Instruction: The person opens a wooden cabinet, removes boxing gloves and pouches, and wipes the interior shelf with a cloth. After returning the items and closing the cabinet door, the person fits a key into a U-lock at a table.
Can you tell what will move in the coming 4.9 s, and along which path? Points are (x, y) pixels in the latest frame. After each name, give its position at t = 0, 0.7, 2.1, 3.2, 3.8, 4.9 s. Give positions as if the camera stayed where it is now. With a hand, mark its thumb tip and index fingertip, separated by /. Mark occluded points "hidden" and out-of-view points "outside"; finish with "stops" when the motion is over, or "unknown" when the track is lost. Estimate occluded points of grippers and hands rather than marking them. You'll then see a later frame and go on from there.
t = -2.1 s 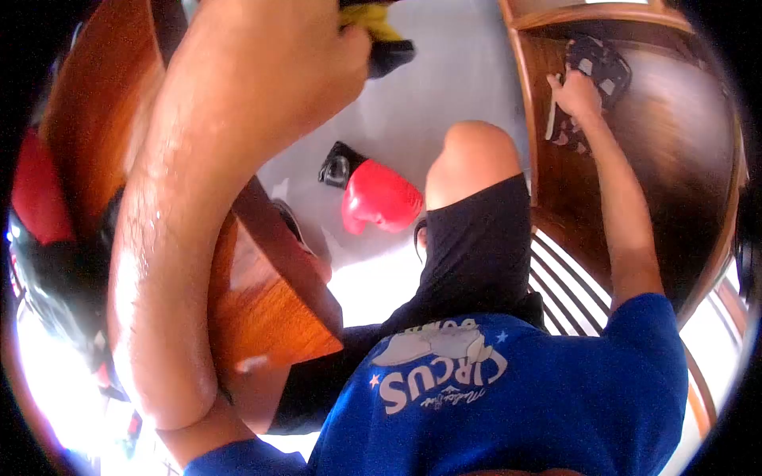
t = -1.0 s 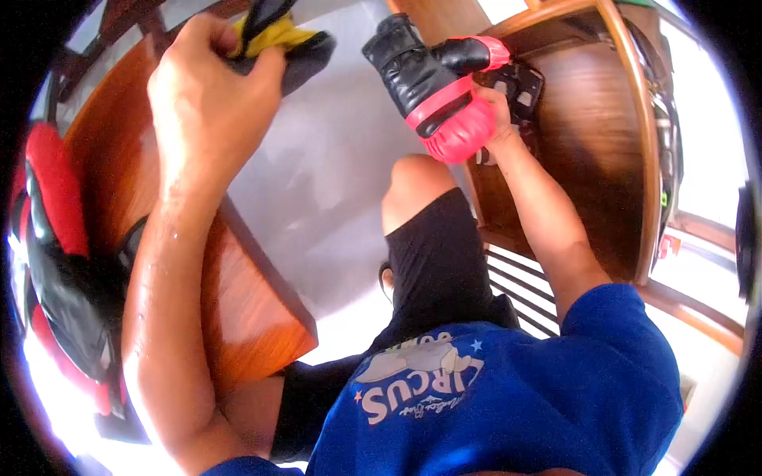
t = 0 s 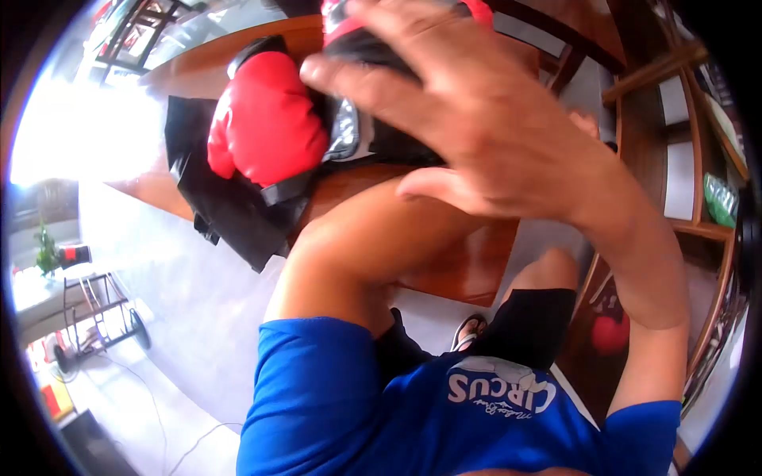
red boxing glove with black cuff: (269, 119) (269, 119) (642, 309) hidden hidden (641, 306)
black and red boxing glove: (387, 83) (387, 83) (659, 342) hidden (655, 338) (655, 338)
black bag: (220, 196) (220, 196) (220, 196) (251, 107) (626, 91) (677, 279)
left hand: (577, 168)/(577, 143) (571, 174)/(579, 147) (583, 166)/(585, 154) (535, 165)/(539, 143) (574, 183)/(578, 158) (576, 174)/(577, 159)
right hand: (409, 155)/(340, 71) (292, 127)/(259, 125) (635, 335)/(639, 335) (289, 75)/(283, 66) (654, 110)/(653, 95) (694, 312)/(688, 304)

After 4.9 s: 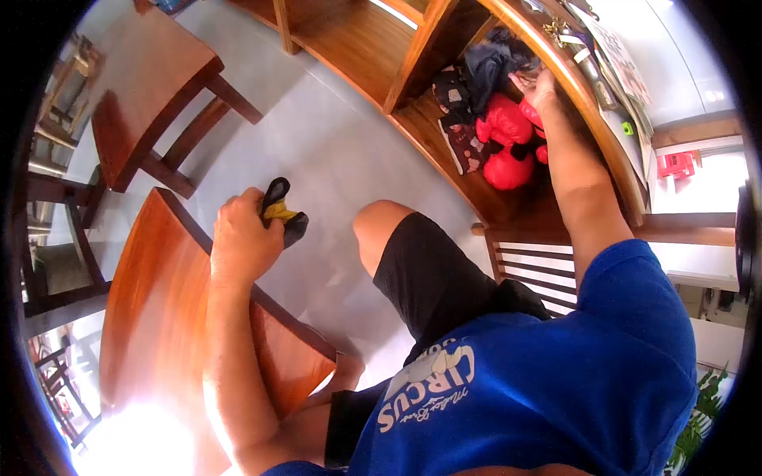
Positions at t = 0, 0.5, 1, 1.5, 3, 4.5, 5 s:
yellow and grey cloth: (282, 212) (278, 216) (278, 215) (279, 217) (232, 193) (215, 265) (282, 443)
black bag: (494, 65) (452, 77) (447, 85) stops
slatted wooden cabinet door: (536, 271) (536, 271) (536, 271) (536, 271) (536, 271) (554, 310) (496, 301)
left hand: (269, 220)/(262, 203) (266, 222)/(257, 203) (266, 221)/(258, 205) (263, 227)/(256, 214) (225, 214)/(216, 192) (214, 271)/(197, 262) (285, 449)/(264, 436)
right hand: (541, 60)/(529, 61) (449, 108)/(455, 77) (426, 137)/(437, 113) (421, 169)/(420, 161) (598, 205)/(598, 190) (598, 372)/(608, 365) (508, 392)/(512, 391)

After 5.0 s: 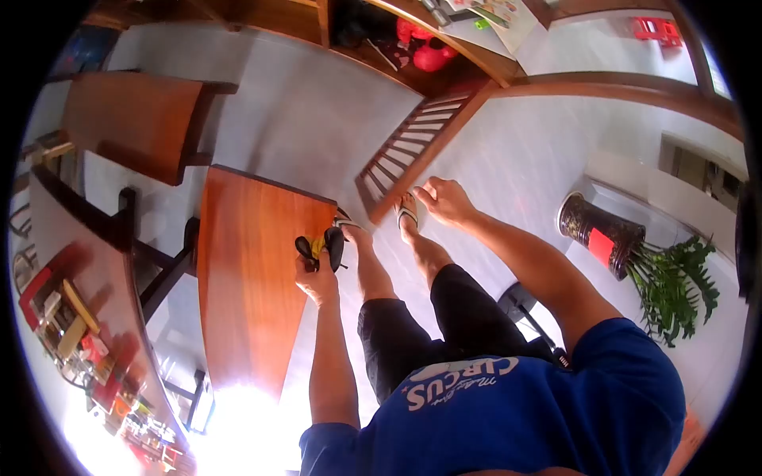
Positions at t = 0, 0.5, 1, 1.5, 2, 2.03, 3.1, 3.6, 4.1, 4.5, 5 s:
yellow and grey cloth: (320, 249) (288, 182) (298, 175) (392, 201) (460, 209) (464, 208) (575, 123) (560, 135) (554, 152) (549, 165) (574, 154)
slatted wooden cabinet door: (417, 149) (397, 51) stops
left hand: (322, 250)/(312, 250) (289, 186)/(275, 181) (299, 183)/(286, 174) (399, 207)/(386, 193) (442, 221)/(432, 204) (445, 220)/(436, 203) (503, 106)/(493, 101) (446, 12)/(415, 13) outside outside (571, 58)/(564, 60)
right hand: (418, 192)/(427, 194) (384, 105)/(368, 97) (382, 120)/(384, 113) (387, 189)/(387, 188) (489, 198)/(485, 203) (494, 196)/(489, 201) (584, 117)/(583, 122) (578, 131)/(579, 137) (566, 155)/(566, 159) (567, 165)/(566, 170) (585, 153)/(581, 158)

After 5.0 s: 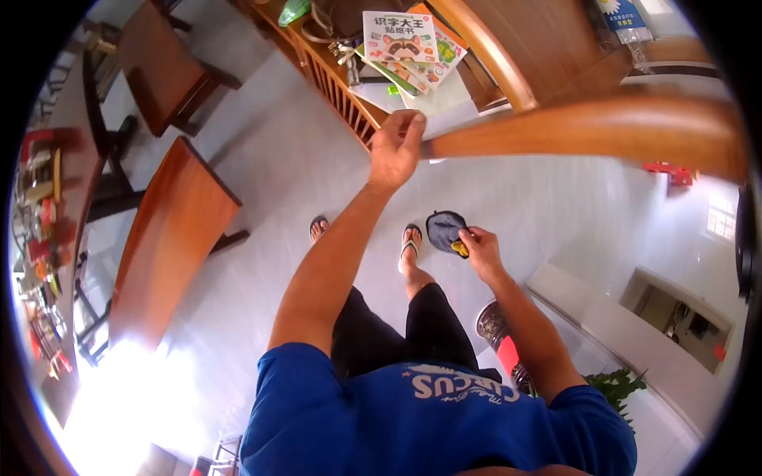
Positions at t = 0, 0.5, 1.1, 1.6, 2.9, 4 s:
yellow and grey cloth: (448, 232) (485, 223) (418, 233) (453, 109) (450, 216) (298, 304)
silver and black U-lock: (357, 71) (357, 71) (358, 63) (384, 44) (253, 220) (281, 295)
small purple pouch: hidden hidden hidden hidden (259, 220) (239, 243)
stack of children's books: (408, 48) (408, 48) (408, 48) (427, 31) (398, 42) (398, 42)
left hand: (417, 117)/(422, 122) (403, 122)/(397, 133) (365, 72)/(346, 75) (391, 26)/(386, 32) (270, 272)/(263, 270) (292, 301)/(292, 297)
right hand: (459, 234)/(457, 240) (492, 225)/(492, 233) (436, 235)/(445, 248) (431, 114)/(457, 112) (449, 221)/(452, 220) (285, 299)/(285, 292)

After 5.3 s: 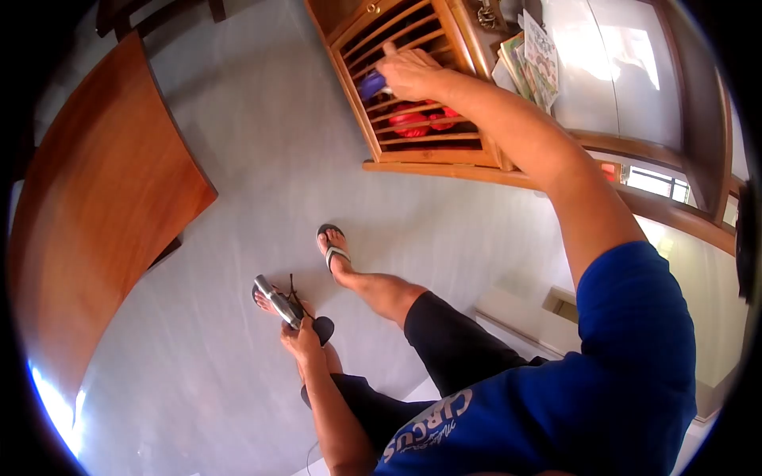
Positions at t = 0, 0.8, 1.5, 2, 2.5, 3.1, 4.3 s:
yellow and grey cloth: (317, 327) (314, 329) (312, 322) (308, 325) (324, 335) (396, 373) outside
silver and black U-lock: (286, 306) (280, 310) (293, 304) (293, 303) (296, 316) (375, 366) outside
left hand: (304, 319)/(299, 315) (300, 320)/(295, 316) (306, 319)/(302, 304) (305, 326)/(303, 307) (319, 333)/(311, 320) (420, 396)/(404, 382) outside
right hand: (396, 81)/(392, 75) (387, 81)/(385, 73) (397, 72)/(392, 61) (375, 99)/(376, 95) (323, 313)/(329, 298) (390, 379)/(387, 364) outside

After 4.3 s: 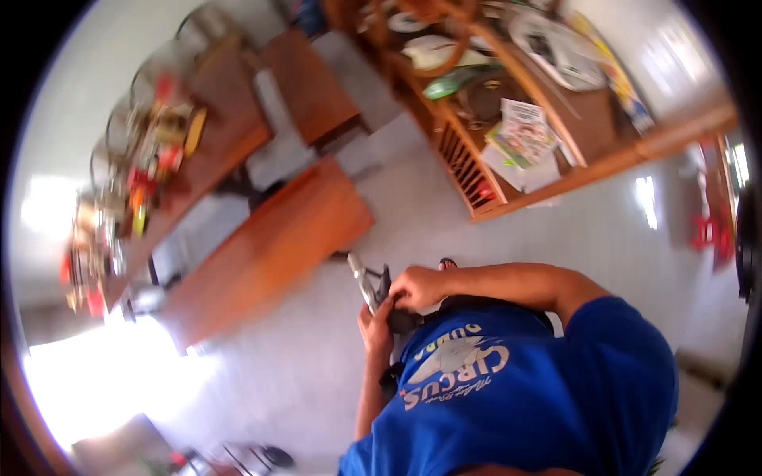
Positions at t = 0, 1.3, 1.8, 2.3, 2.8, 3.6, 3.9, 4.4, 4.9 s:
yellow and grey cloth: (401, 319) (205, 405) (184, 431) (170, 437) (153, 438) (134, 423) (127, 412) (119, 405) (105, 384)
silver and black U-lock: (371, 286) (181, 400) (178, 435) (166, 438) (151, 440) (132, 424) (125, 413) (118, 406) (103, 384)
left hand: (388, 298)/(388, 293) (199, 401)/(195, 401) (180, 430)/(178, 430) (168, 437)/(167, 437) (152, 438)/(152, 439) (130, 420)/(132, 422) (124, 411)/(126, 412) (117, 403)/(119, 404) (103, 382)/(104, 383)
right hand: (399, 305)/(394, 301) (183, 414)/(187, 406) (180, 438)/(183, 435) (160, 411)/(162, 407) (145, 419)/(146, 415) (143, 372)/(144, 368) (136, 364)/(137, 361) (118, 369)/(120, 366) (114, 352)/(115, 349)

